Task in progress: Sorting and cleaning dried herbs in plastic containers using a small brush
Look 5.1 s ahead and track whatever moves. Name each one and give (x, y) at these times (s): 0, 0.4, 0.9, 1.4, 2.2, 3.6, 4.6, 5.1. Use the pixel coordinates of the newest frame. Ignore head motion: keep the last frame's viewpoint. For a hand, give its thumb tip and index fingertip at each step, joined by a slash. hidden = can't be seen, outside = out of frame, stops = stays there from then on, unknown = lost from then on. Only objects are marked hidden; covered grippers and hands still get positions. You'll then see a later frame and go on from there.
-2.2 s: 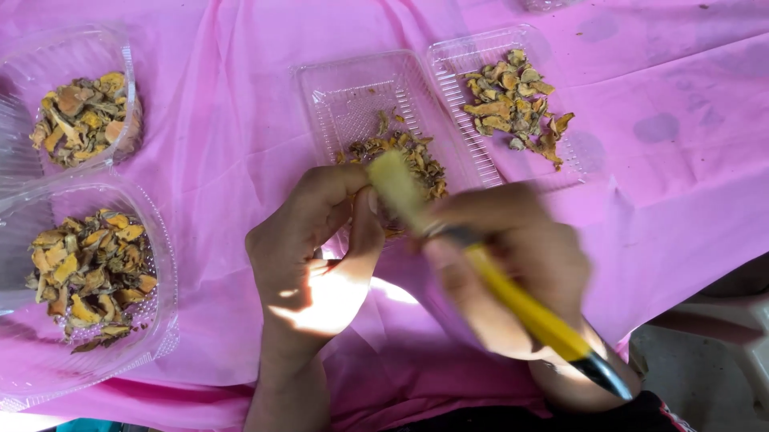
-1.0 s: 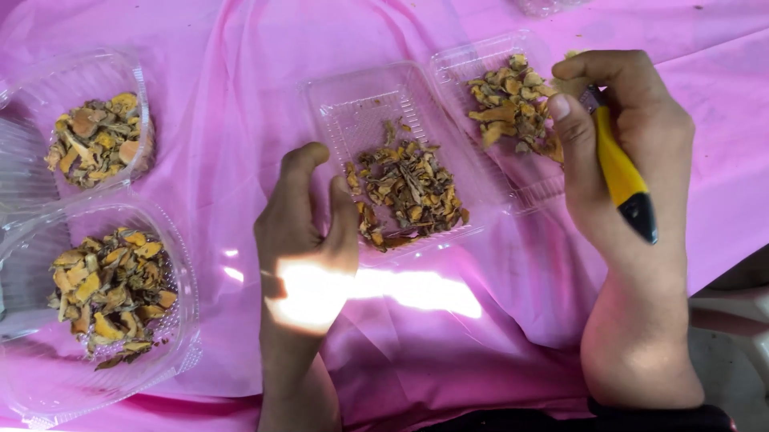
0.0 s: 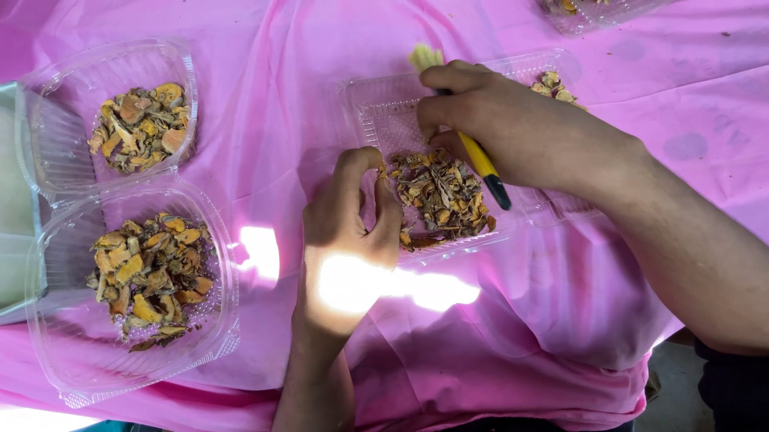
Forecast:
yellow-handled paintbrush: (463, 130) (476, 176) (483, 190) (490, 251) (486, 272) (526, 241) (581, 170) (542, 151)
small tan dried herb piece: hidden (401, 178) (399, 181) (371, 175) hidden hidden hidden hidden
left hand: (378, 188)/(381, 166) (392, 189)/(401, 175) (394, 193)/(402, 194) (367, 197)/(371, 196) (365, 193)/(374, 193) (393, 208)/(397, 204) (401, 203)/(409, 205) (387, 198)/(390, 174)
right hand: (447, 138)/(448, 152) (406, 180)/(415, 182) (400, 193)/(407, 187) (436, 220)/(433, 207) (444, 253)/(427, 223) (467, 214)/(494, 161) (496, 156)/(503, 150) (491, 175)/(466, 144)

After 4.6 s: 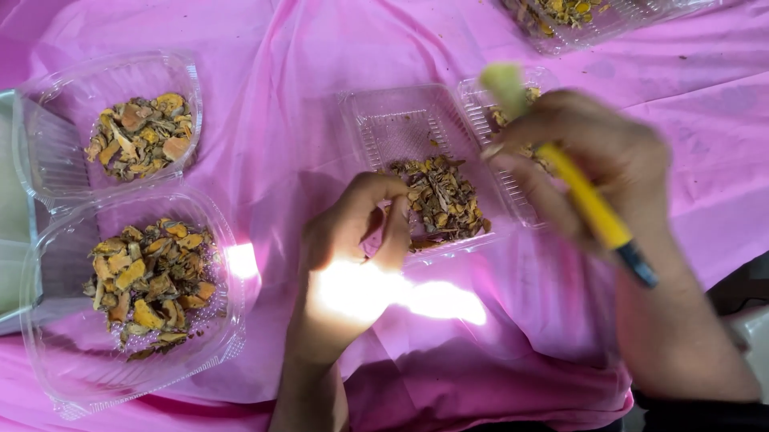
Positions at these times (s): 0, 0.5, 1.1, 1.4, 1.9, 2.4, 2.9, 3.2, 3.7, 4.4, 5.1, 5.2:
yellow-handled paintbrush: (567, 172) (530, 156) (488, 139) (489, 186) (533, 241) (475, 272) (483, 282) (483, 280) (508, 292) (505, 240) (540, 236) (542, 238)
small yellow-brown dried herb piece: hidden hidden (428, 157) (405, 188) (390, 183) (381, 183) (382, 184) (383, 185) (384, 186) (434, 235) (475, 251) (474, 252)
left hand: (402, 205)/(409, 207) (386, 202)/(389, 179) (381, 199)/(388, 188) (399, 200)/(408, 194) (387, 203)/(387, 212) (378, 213)/(379, 213) (378, 203)/(387, 195) (377, 199)/(384, 202) (380, 205)/(388, 200) (418, 237)/(425, 252) (456, 262)/(472, 248) (456, 263)/(472, 248)
right hand: (490, 160)/(496, 155) (484, 180)/(460, 151) (443, 162)/(436, 152) (419, 191)/(417, 171) (453, 197)/(445, 189) (440, 245)/(439, 234) (455, 271)/(454, 245) (447, 259)/(450, 242) (464, 260)/(455, 246) (456, 240)/(454, 231) (491, 245)/(486, 240) (492, 245)/(487, 238)

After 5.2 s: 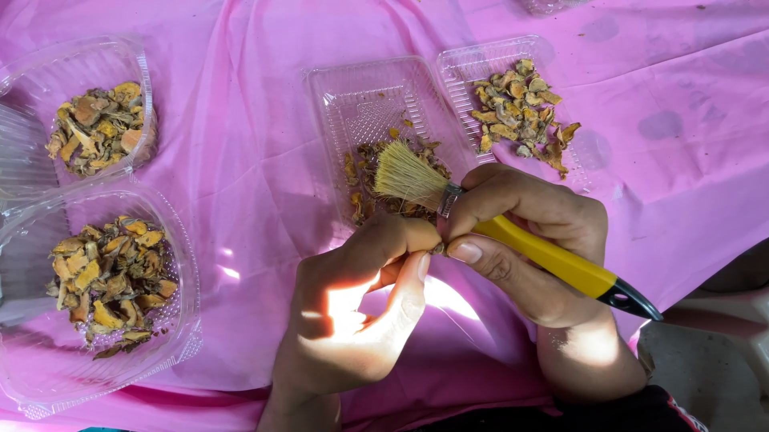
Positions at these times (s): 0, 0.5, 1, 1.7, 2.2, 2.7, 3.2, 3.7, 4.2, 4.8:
yellow-handled paintbrush: (509, 233) (576, 328) (519, 295) (497, 237) (581, 130) (469, 186) (464, 169) (457, 189) (525, 238) (546, 234)
small yellow-brown dried herb piece: (439, 248) (395, 209) (366, 194) (430, 221) (522, 117) hidden hidden hidden hidden hidden
small orange dried herb piece: hidden hidden hidden hidden hidden hidden hidden (383, 211) (390, 215) (378, 231)
left hand: (423, 260)/(437, 244) (384, 223)/(393, 217) (357, 231)/(370, 216) (410, 230)/(420, 219) (352, 188)/(354, 167) (332, 186)/(344, 176) (346, 194)/(357, 187) (371, 217)/(376, 220) (379, 225)/(384, 235) (367, 244)/(370, 222)
right hand: (454, 242)/(452, 233) (486, 282)/(478, 239) (463, 261)/(449, 240) (439, 223)/(440, 212) (542, 126)/(517, 107) (436, 206)/(422, 206) (414, 189)/(407, 188) (393, 210)/(388, 191) (455, 246)/(459, 220) (500, 248)/(504, 219)

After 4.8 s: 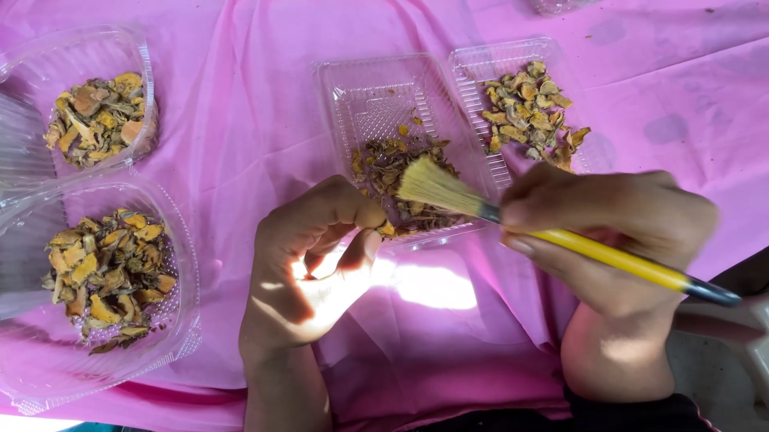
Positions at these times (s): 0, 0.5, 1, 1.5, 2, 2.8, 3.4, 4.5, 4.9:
yellow-handled paintbrush: (562, 238) (523, 268) (477, 240) (503, 252) (509, 245) (594, 229) (580, 288) (643, 110) (451, 185)
small orange dried herb piece: (386, 229) (371, 223) (411, 236) (427, 254) (440, 245) (415, 212) (393, 198) hidden hidden
left hand: (374, 243)/(379, 221) (371, 237)/(376, 224) (398, 239)/(400, 250) (413, 256)/(418, 261) (413, 255)/(421, 261) (373, 233)/(402, 244) (373, 211)/(385, 211) (338, 187)/(341, 159) (347, 181)/(336, 148)
right hand: (514, 251)/(518, 221) (490, 259)/(476, 252) (423, 240)/(424, 218) (444, 251)/(438, 237) (443, 235)/(443, 230) (554, 217)/(568, 178) (539, 275)/(529, 227) (574, 81)/(597, 103) (404, 206)/(393, 199)

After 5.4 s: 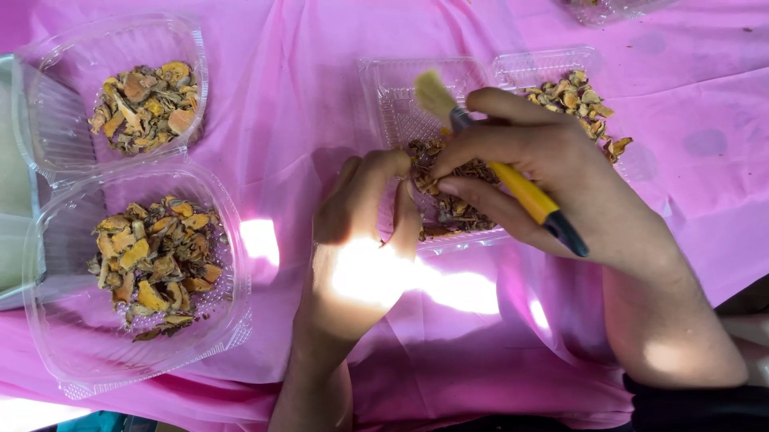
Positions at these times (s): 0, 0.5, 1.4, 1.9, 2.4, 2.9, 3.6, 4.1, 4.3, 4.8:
yellow-handled paintbrush: (501, 168) (528, 193) (571, 255) (593, 260) (554, 236) (533, 239) (534, 246) (586, 292) (588, 239) (572, 235)
small orange-brown dried herb piece: (431, 184) (452, 194) (437, 207) (440, 210) (443, 214) (452, 220) (453, 222) (431, 203) (440, 207) (484, 217)
left hand: (403, 187)/(410, 164) (439, 215)/(446, 206) (428, 221)/(422, 242) (422, 214)/(421, 242) (435, 224)/(424, 251) (443, 233)/(440, 252) (432, 233)/(434, 255) (414, 224)/(419, 238) (415, 229)/(421, 240) (445, 227)/(454, 225)
right hand: (436, 187)/(434, 181) (471, 182)/(467, 174) (512, 239)/(515, 219) (508, 240)/(509, 224) (493, 223)/(497, 210) (481, 221)/(473, 210) (483, 231)/(477, 223) (510, 249)/(497, 237) (539, 213)/(509, 217) (494, 219)/(491, 206)

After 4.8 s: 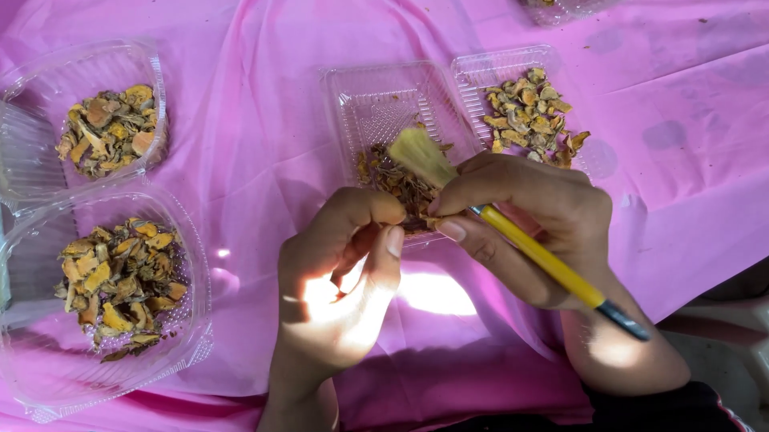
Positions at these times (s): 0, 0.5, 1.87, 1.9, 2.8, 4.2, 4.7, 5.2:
yellow-handled paintbrush: (514, 235) (507, 245) (557, 182) (578, 157) (462, 157) (462, 183) (460, 180) (482, 194)
small orange-brown dried herb piece: (430, 222) (420, 236) hidden hidden hidden hidden hidden hidden
left hand: (397, 234)/(405, 231) (413, 245)/(409, 259) (337, 214)/(364, 186) (338, 207)/(357, 179) (338, 202)/(347, 152) (327, 199)/(344, 183) (328, 197)/(343, 186) (377, 209)/(389, 204)
right hand: (439, 224)/(436, 211) (427, 241)/(424, 222) (499, 166)/(483, 159) (506, 147)/(502, 139) (406, 185)/(387, 178) (452, 190)/(414, 187) (418, 192)/(421, 192) (387, 196)/(389, 179)

